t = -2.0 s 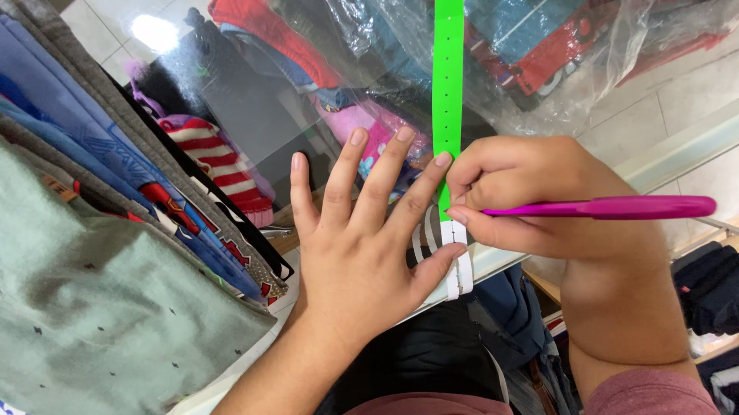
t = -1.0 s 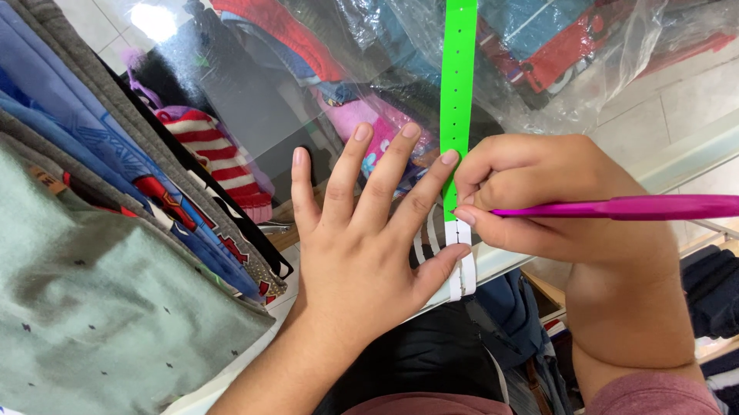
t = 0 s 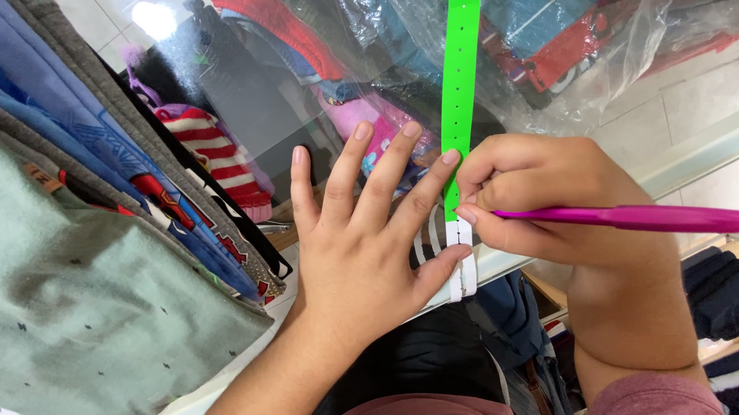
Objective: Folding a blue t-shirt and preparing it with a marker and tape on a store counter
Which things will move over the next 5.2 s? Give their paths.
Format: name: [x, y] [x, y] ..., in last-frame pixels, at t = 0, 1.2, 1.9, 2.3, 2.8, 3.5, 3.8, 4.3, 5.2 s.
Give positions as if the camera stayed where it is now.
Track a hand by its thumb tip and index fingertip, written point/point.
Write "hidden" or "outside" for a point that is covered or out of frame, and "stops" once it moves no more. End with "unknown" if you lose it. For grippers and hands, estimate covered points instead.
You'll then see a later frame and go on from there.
magenta pen: [612, 217] [600, 217] [596, 215] [594, 215] [592, 216] [593, 214] stops
right hand: [463, 211]/[492, 224] [467, 227]/[487, 233] [464, 229]/[477, 233] [463, 222]/[494, 233] [465, 229]/[477, 232] [464, 222]/[491, 232] [464, 223]/[491, 233] [464, 222]/[496, 233] [467, 219]/[492, 228]

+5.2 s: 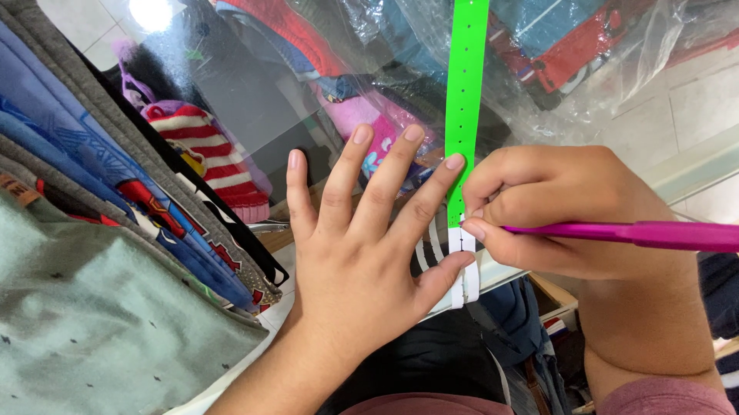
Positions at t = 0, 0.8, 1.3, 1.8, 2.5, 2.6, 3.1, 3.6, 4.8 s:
magenta pen: [612, 233] [610, 238] [609, 245] [610, 242] [619, 82] [622, 93] [588, 118] stops
green label strip with roll: [462, 112] [461, 113] [462, 112] [463, 112] [470, 109] [469, 110] [477, 106] [472, 126] [572, 75]
left hand: [479, 248]/[456, 157] [480, 248]/[456, 159] [479, 246]/[457, 158] [480, 246]/[458, 157] [490, 268]/[465, 173] [491, 272]/[466, 183] [472, 274]/[473, 211] [457, 288]/[447, 282] [544, 325]/[569, 308]
right hand: [469, 229]/[496, 239] [473, 230]/[504, 241] [472, 229]/[519, 244] [473, 230]/[510, 244] [564, 158]/[683, 57] [565, 169]/[674, 74] [467, 261]/[480, 247] [472, 270]/[483, 266] [526, 277]/[556, 247]

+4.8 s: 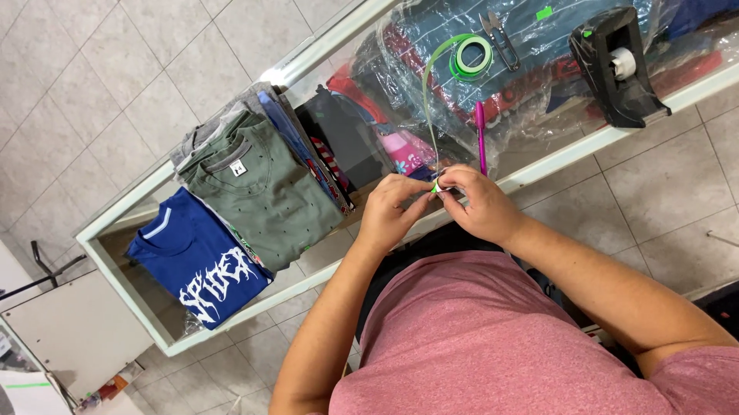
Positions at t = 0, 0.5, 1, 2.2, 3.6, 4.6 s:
green label strip with roll: [431, 124] [426, 132] [448, 134] [438, 140] stops
small green price label: hidden hidden [462, 187] [476, 197] [523, 220] [534, 227]
piece of clear tape: hidden hidden hidden hidden [661, 89] [656, 113]
left hand: [430, 195]/[432, 186] [434, 190]/[435, 184] [457, 190]/[459, 182] [485, 196]/[483, 192] [513, 221]/[521, 227] [524, 227]/[533, 233]
right hand: [440, 193]/[440, 176] [447, 194]/[448, 175] [463, 193]/[464, 174] [483, 196]/[477, 198] [682, 95]/[671, 100] [671, 123]/[665, 125]

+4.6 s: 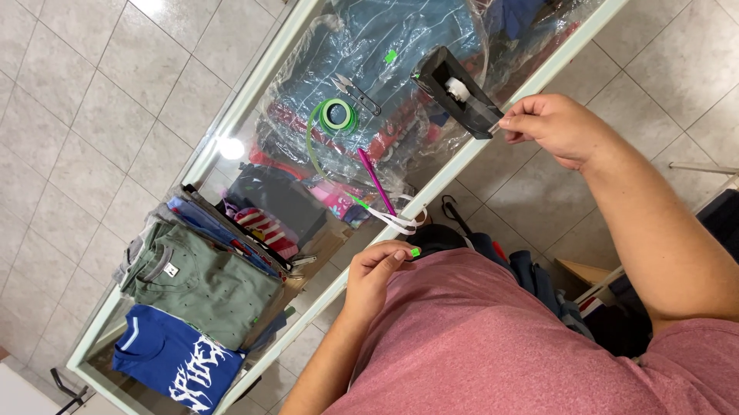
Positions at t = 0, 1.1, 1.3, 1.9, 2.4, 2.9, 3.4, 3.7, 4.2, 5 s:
small green price label: [415, 251] [421, 257] [417, 259] [345, 322] outside outside outside stops
piece of clear tape: [492, 118] [500, 137] [473, 173] [347, 342] hidden hidden hidden hidden hidden hidden
left hand: [406, 254]/[416, 257] [413, 258]/[422, 262] [408, 261]/[417, 264] [341, 328]/[342, 320] outside outside outside outside outside outside
right hand: [506, 123]/[504, 125] [503, 141]/[499, 139] [502, 166]/[505, 162] [352, 348]/[347, 346] outside outside outside outside stops

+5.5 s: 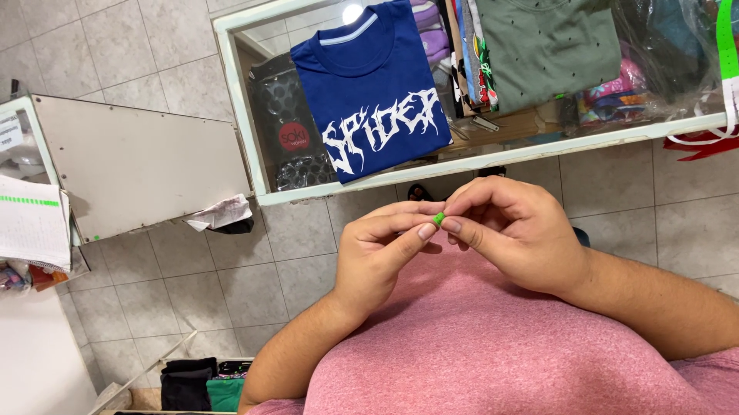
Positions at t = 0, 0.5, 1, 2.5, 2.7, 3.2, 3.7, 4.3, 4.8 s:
small green price label: [438, 218] [442, 222] [454, 233] [432, 179] [414, 182] [404, 158] [383, 147] [375, 143] [372, 142]
left hand: [441, 230]/[442, 220] [444, 233]/[445, 223] [453, 240]/[456, 230] [377, 164]/[377, 156] [377, 162]/[377, 155] [372, 157]/[373, 147] [367, 146]/[372, 137] stops
right hand: [447, 220]/[449, 217] [451, 224]/[453, 220] [462, 234]/[457, 227] [439, 179]/[435, 175] [417, 183]/[417, 177] [406, 157]/[407, 150] [387, 147]/[388, 141] [379, 143]/[377, 138] [376, 143]/[376, 139]

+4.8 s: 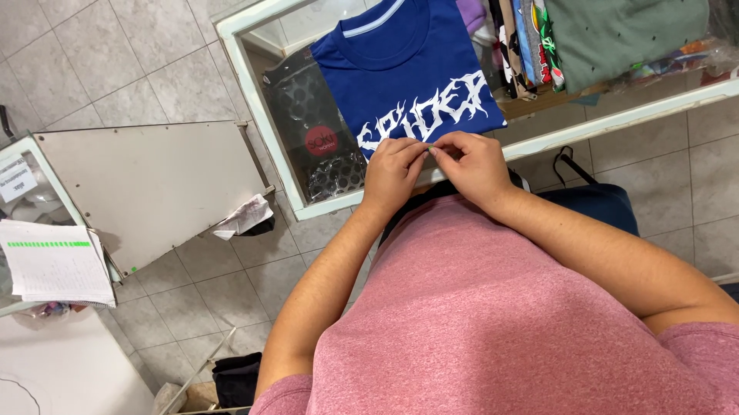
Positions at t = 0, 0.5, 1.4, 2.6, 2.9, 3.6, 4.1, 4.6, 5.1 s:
stack of folded shirts with green top shirt: [621, 38] [621, 38] [621, 38] [621, 38] [621, 38] outside outside [595, 41] [419, 111]
left hand: [425, 153]/[429, 145] [424, 153]/[428, 146] [420, 152]/[421, 147] [429, 158]/[430, 150] [430, 172]/[430, 170] [528, 14]/[489, 13] outside [536, 59]/[468, 50] [379, 121]/[345, 121]
right hand: [434, 149]/[434, 144] [434, 150]/[441, 148] [435, 153]/[429, 144] [450, 151]/[448, 153] [454, 172]/[448, 168] outside outside [604, 22]/outside [445, 88]/[448, 63]

